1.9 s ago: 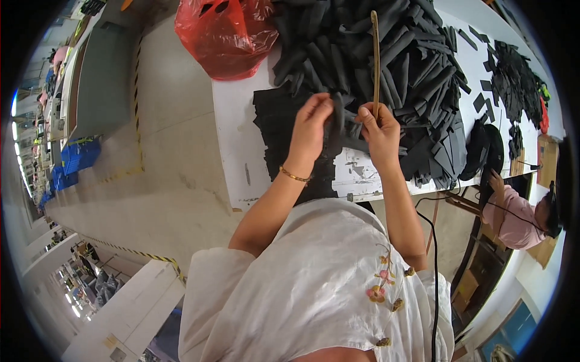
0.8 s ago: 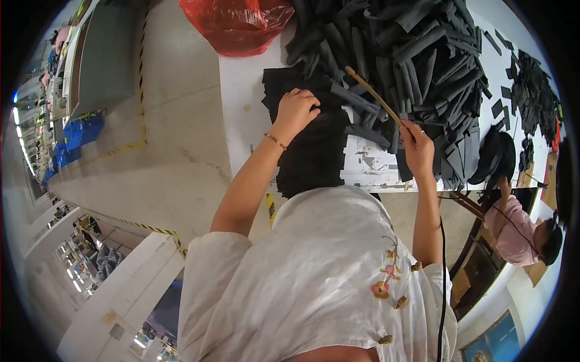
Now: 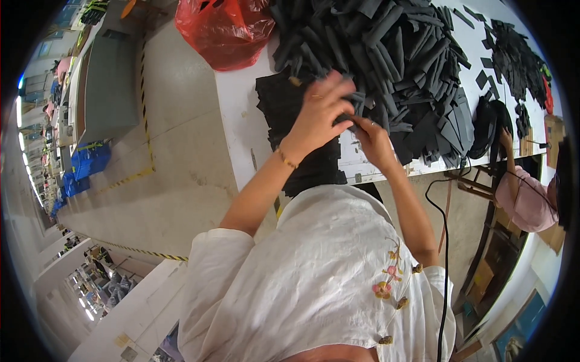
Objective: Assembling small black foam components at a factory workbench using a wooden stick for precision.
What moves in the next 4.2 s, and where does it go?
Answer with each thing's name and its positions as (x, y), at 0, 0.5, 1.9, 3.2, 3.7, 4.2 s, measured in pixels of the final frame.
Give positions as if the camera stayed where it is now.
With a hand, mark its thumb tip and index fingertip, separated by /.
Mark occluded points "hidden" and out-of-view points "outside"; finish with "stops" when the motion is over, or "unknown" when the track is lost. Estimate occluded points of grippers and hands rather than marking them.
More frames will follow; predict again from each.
wooden stick: (328, 102) (337, 129) (327, 90) (347, 57) (349, 28) (353, 107)
black foam sleeve: (333, 107) (318, 113) (329, 103) (342, 102) hidden hidden
left hand: (348, 121)/(350, 108) (307, 93)/(315, 93) (317, 72)/(318, 84) (345, 110)/(344, 110) (306, 90)/(303, 83) (303, 93)/(303, 89)
right hand: (359, 129)/(353, 116) (349, 147)/(350, 143) (349, 139)/(355, 135) (347, 102)/(352, 105) (374, 52)/(369, 58) (391, 124)/(388, 117)

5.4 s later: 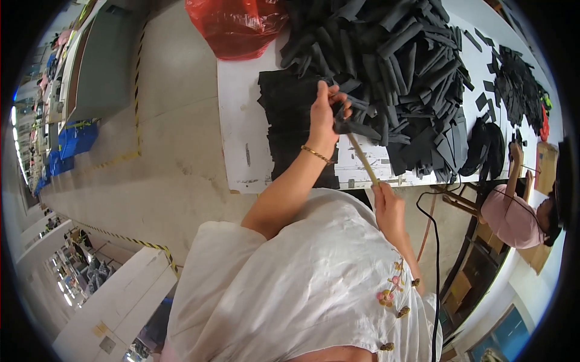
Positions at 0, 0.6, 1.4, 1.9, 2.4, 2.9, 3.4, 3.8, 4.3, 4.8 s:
wooden stick: (361, 156) (373, 116) (423, 45) (367, 55) (383, 36) (363, 113) (359, 121) (326, 110) (323, 102) (331, 141)
black foam sleeve: (340, 116) (336, 110) (343, 154) (354, 94) hidden hidden hidden hidden hidden hidden
black foam sleeve: hidden hidden hidden hidden hidden (317, 91) (313, 95) (331, 115) (322, 107) (311, 103)
left hand: (327, 84)/(340, 96) (319, 80)/(326, 89) (349, 147)/(346, 161) (333, 75)/(337, 76) (316, 100)/(314, 93) (316, 105)/(314, 95) (306, 105)/(305, 100) (318, 85)/(294, 62) (319, 93)/(329, 93) (305, 77)/(313, 87)
right hand: (377, 188)/(377, 189) (367, 157)/(372, 157) (403, 77)/(399, 79) (363, 98)/(363, 104) (389, 72)/(388, 77) (398, 141)/(398, 134) (394, 145)/(393, 138) (349, 139)/(348, 136) (341, 136)/(340, 135) (349, 172)/(349, 175)

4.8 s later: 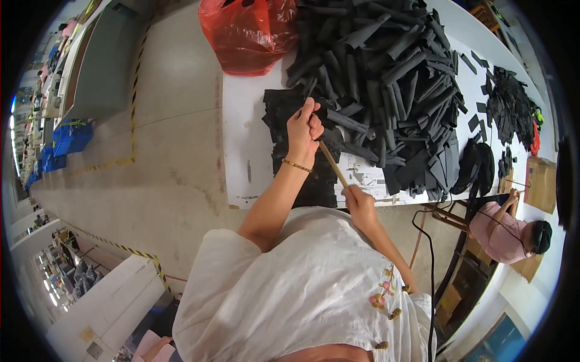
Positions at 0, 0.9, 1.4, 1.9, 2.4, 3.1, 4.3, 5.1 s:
wooden stick: (331, 161) (330, 162) (359, 84) (361, 66) (397, 57) (433, 73) (359, 124) (353, 129)
black foam sleeve: (314, 125) (319, 139) (359, 141) hidden hidden hidden hidden hidden
left hand: (310, 99)/(317, 109) (307, 113)/(315, 119) (359, 144)/(357, 151) (328, 153)/(329, 163) (323, 137)/(329, 145) (312, 131)/(319, 139) (303, 110)/(302, 108) (300, 117)/(299, 114)
right hand: (347, 192)/(347, 194) (330, 166)/(333, 157) (368, 128)/(367, 121) (392, 91)/(386, 81) (428, 58)/(427, 60) (463, 87)/(461, 83) (392, 145)/(391, 140) (390, 144)/(389, 137)

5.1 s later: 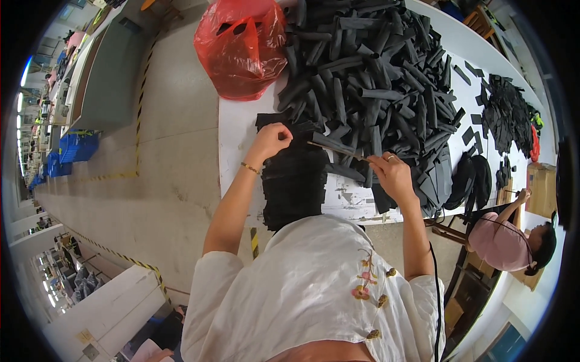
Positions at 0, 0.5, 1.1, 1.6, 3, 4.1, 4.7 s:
wooden stick: (339, 151) (326, 164) (347, 159) (348, 160) (312, 135) (353, 122) (336, 156)
black foam sleeve: (297, 137) (309, 148) (301, 138) (305, 141) (305, 148) hidden hidden
left hand: (289, 140)/(289, 138) (312, 149)/(311, 146) (292, 141)/(292, 138) (297, 145)/(297, 143) (282, 121)/(290, 121) (301, 144)/(300, 139) (301, 151)/(300, 145)
right hand: (374, 165)/(374, 158) (353, 173)/(350, 166) (383, 177)/(382, 169) (377, 175)/(374, 166) (321, 172)/(326, 165) (390, 149)/(388, 140) (365, 168)/(363, 159)

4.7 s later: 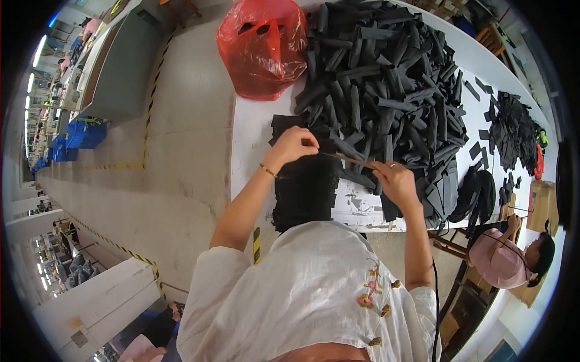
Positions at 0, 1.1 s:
black foam sleeve: (322, 146) (312, 139)
left hand: (315, 152)/(315, 147) (303, 148)/(303, 143)
right hand: (377, 173)/(376, 164) (389, 174)/(388, 165)

